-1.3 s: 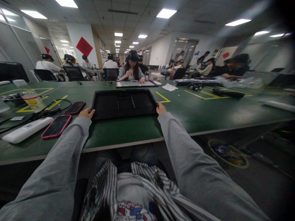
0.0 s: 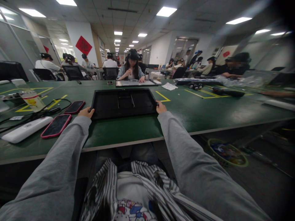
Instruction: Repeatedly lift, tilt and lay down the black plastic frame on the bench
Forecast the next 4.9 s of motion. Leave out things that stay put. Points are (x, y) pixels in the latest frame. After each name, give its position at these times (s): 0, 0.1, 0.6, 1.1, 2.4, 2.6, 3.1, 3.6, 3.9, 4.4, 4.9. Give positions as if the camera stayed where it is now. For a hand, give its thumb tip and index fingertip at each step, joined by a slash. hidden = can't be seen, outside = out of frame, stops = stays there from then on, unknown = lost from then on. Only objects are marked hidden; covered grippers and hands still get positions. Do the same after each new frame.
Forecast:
thin black plastic bezel frame: (124, 102) (124, 102) (124, 102) (124, 102) (124, 91) (124, 94) (124, 102) stops
left hand: (94, 110)/(91, 108) (94, 110)/(90, 108) (94, 110)/(91, 108) (94, 110)/(91, 108) (90, 103)/(87, 99) (91, 104)/(88, 99) (95, 109)/(94, 108) stops
right hand: (158, 107)/(156, 101) (158, 107)/(156, 101) (158, 107)/(156, 101) (158, 107)/(156, 101) (163, 99)/(163, 91) (161, 101)/(161, 93) (159, 105)/(157, 99) (159, 104)/(158, 99) (159, 105)/(157, 101) stops

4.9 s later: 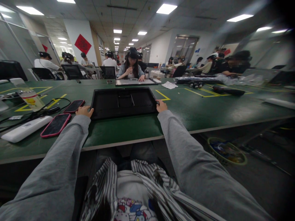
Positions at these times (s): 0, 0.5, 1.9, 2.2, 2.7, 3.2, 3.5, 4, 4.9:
thin black plastic bezel frame: (124, 101) (123, 84) (123, 98) (123, 93) (123, 94) (124, 96) (124, 99) (126, 97) (125, 92)
left hand: (94, 109)/(92, 107) (87, 100)/(80, 95) (97, 103)/(95, 103) (98, 99)/(97, 99) (97, 100)/(95, 99) (97, 102)/(95, 102) (97, 105)/(95, 105) (100, 102)/(96, 101) (98, 101)/(95, 96)
right hand: (158, 105)/(156, 101) (164, 96)/(166, 87) (154, 101)/(154, 97) (150, 96)/(150, 93) (149, 96)/(150, 92) (153, 99)/(152, 95) (154, 101)/(154, 96) (154, 99)/(155, 95) (155, 95)/(155, 90)

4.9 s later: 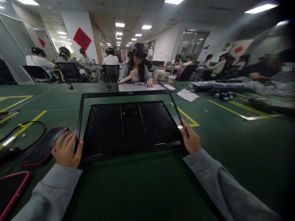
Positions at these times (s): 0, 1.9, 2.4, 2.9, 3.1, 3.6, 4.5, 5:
thin black plastic bezel frame: (130, 123) (152, 119) (161, 117) (136, 127) (134, 127) (135, 126) (135, 123) (135, 125)
black monitor back cover: (132, 125) (152, 119) (160, 118) (137, 127) stops
left hand: (81, 141)/(77, 131) (120, 137)/(118, 129) (133, 134)/(127, 126) (93, 138)/(89, 133) (90, 138)/(86, 133) (92, 138)/(88, 133) stops
right hand: (183, 129)/(183, 119) (179, 132)/(172, 127) (179, 132)/(171, 129) (183, 132)/(181, 124) (182, 133)/(181, 124) (185, 132)/(183, 124) (185, 130)/(185, 122) (184, 132)/(182, 123)

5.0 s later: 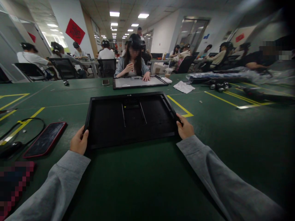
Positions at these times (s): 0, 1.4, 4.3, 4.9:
left hand: (88, 130)/(86, 124) (90, 131)/(87, 126) (92, 126)/(88, 121) (92, 126)/(88, 121)

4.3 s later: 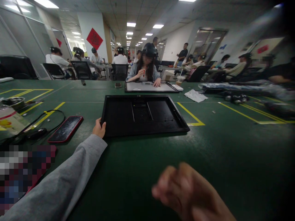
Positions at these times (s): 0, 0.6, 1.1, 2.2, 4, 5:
thin black plastic bezel frame: (142, 114) (140, 115) (140, 115) (141, 113) (146, 115) (152, 113)
black monitor back cover: (142, 115) (142, 115) (142, 115) (142, 115) (146, 115) (152, 115)

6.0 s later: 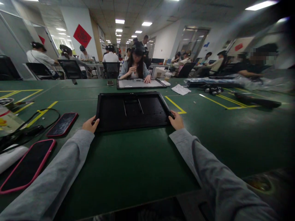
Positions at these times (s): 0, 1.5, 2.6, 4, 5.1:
thin black plastic bezel frame: (132, 110) (130, 112) (129, 115) (130, 116) (138, 115)
left hand: (98, 119)/(96, 116) (89, 124)/(88, 119) (91, 124)/(88, 120) (113, 137)/(113, 127) (105, 127)/(101, 125)
right hand: (170, 116)/(170, 110) (172, 121)/(171, 113) (171, 121)/(169, 113) (151, 127)/(150, 121) (157, 122)/(155, 118)

